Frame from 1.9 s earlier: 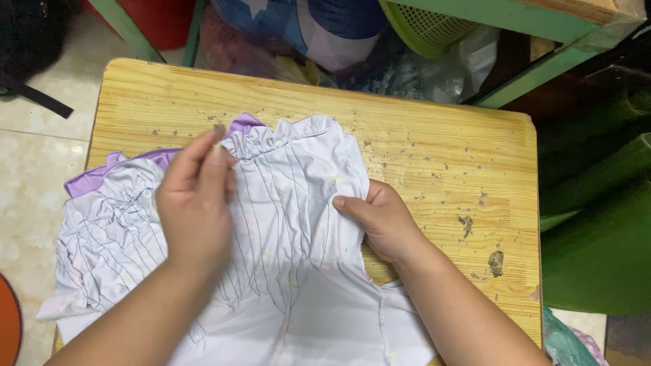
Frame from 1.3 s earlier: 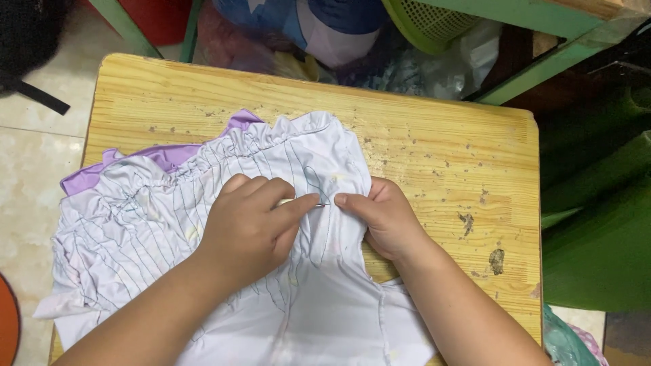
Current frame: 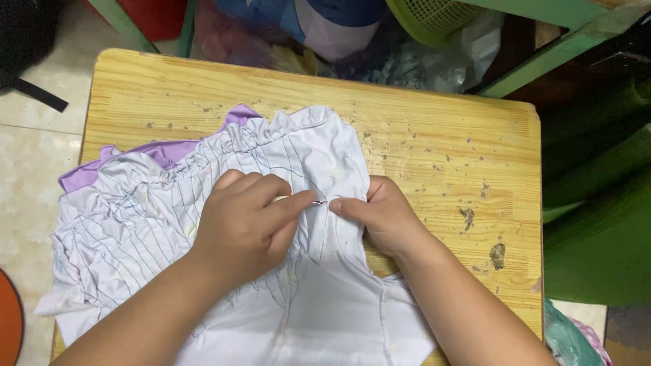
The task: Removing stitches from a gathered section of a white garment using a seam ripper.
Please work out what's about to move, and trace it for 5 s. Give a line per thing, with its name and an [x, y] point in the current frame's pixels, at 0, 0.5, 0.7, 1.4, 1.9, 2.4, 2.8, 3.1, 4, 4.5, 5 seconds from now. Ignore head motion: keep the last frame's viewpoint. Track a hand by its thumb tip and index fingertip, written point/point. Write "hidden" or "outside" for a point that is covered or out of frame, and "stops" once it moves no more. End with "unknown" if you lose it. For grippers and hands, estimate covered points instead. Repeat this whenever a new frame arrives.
seam ripper: [307, 202] [307, 203] [308, 203] [218, 130] [305, 203] [305, 203] [311, 201] [307, 201] [329, 240] [227, 137] [287, 179]
left hand: [294, 200]/[315, 196] [291, 200]/[313, 196] [291, 200]/[314, 196] [223, 151]/[229, 123] [293, 202]/[317, 198] [292, 201]/[316, 197] [294, 202]/[318, 194] [299, 206]/[322, 196] [316, 227]/[331, 219] [236, 153]/[245, 133] [274, 182]/[294, 169]

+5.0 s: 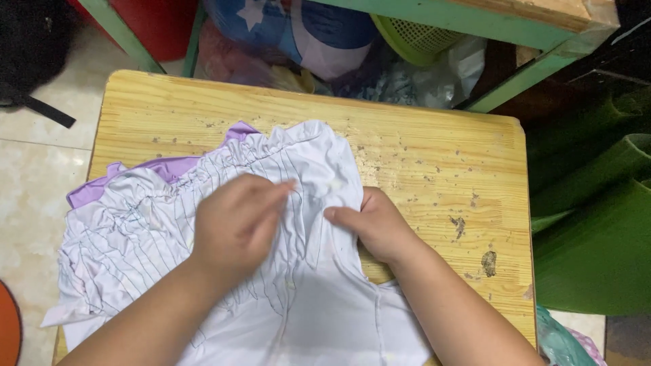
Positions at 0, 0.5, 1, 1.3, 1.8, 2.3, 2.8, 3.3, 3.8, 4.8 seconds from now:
seam ripper: [287, 191] [308, 215] [306, 214] [288, 203] [305, 216] [304, 216] [311, 218] [217, 152] [306, 223] [308, 221]
left hand: [274, 194]/[293, 181] [295, 214]/[312, 210] [294, 213]/[313, 209] [273, 202]/[292, 192] [293, 221]/[309, 210] [291, 226]/[309, 211] [295, 224]/[313, 212] [225, 167]/[228, 144] [290, 229]/[307, 217] [293, 232]/[310, 217]

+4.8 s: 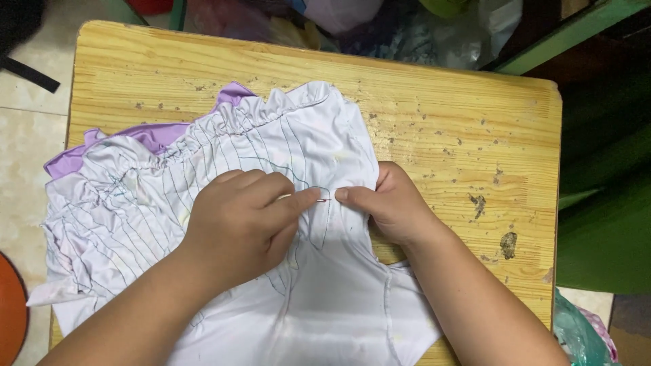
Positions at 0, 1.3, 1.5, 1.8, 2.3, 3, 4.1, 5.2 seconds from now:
seam ripper: [310, 199] [312, 189] [325, 218] [240, 136] [317, 203] [311, 199] [322, 204] [315, 198]
left hand: [293, 210]/[312, 194] [290, 201]/[310, 187] [304, 227]/[333, 217] [241, 152]/[242, 129] [292, 209]/[312, 196] [290, 207]/[310, 191] [298, 211]/[317, 200] [288, 205]/[311, 194]

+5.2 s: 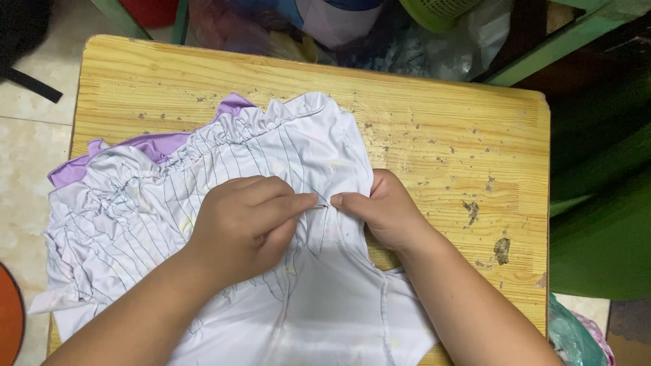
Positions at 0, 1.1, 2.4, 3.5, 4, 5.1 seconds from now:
seam ripper: [315, 206] [238, 141] [316, 208] [315, 208] [315, 209] [251, 156]
left hand: [289, 213]/[311, 202] [230, 163]/[243, 141] [292, 214]/[314, 203] [295, 220]/[312, 202] [296, 216]/[314, 202] [244, 172]/[257, 155]

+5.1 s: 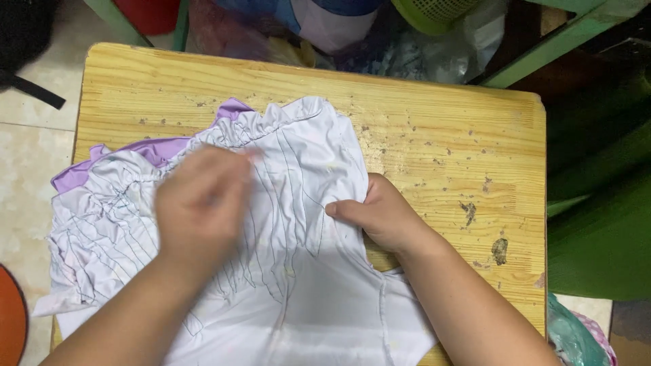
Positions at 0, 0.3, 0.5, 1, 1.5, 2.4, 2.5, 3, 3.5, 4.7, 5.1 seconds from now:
seam ripper: [250, 161] [312, 210] [312, 210] [311, 210] [316, 213] [315, 215] [327, 241] [242, 155] [310, 217] [328, 228] [289, 180]
left hand: [244, 176]/[256, 159] [292, 222]/[309, 204] [290, 222]/[310, 204] [291, 221]/[309, 205] [293, 219]/[315, 210] [301, 221]/[323, 210] [308, 229]/[329, 221] [236, 155]/[245, 134] [289, 225]/[305, 211] [303, 226]/[320, 217] [284, 200]/[298, 182]
right hand: [336, 211]/[329, 199] [338, 210]/[330, 199] [338, 210]/[331, 199] [338, 209]/[332, 200] [337, 208]/[330, 198] [333, 213]/[325, 203] [333, 214]/[324, 203] [330, 230]/[317, 212] [338, 209]/[333, 202] [338, 207]/[330, 199] [336, 208]/[328, 198]

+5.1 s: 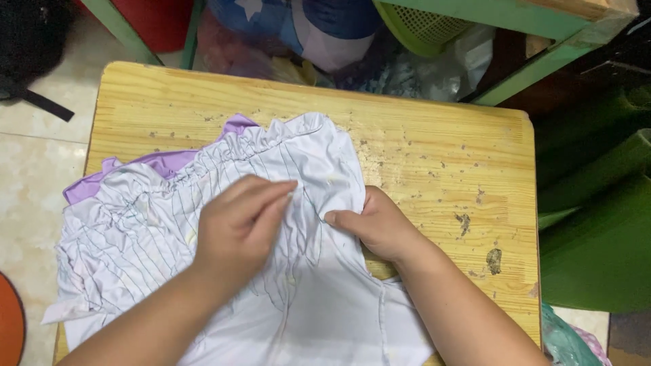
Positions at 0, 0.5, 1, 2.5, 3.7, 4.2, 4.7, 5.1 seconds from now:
seam ripper: [291, 191] [192, 137] [314, 226] [313, 227] [313, 225] [314, 223] [292, 214] [312, 223]
left hand: [287, 210]/[300, 194] [198, 148]/[202, 130] [298, 235]/[310, 221] [299, 237]/[314, 219] [295, 231]/[313, 218] [295, 230]/[313, 217] [279, 222]/[293, 204] [288, 227]/[306, 211]

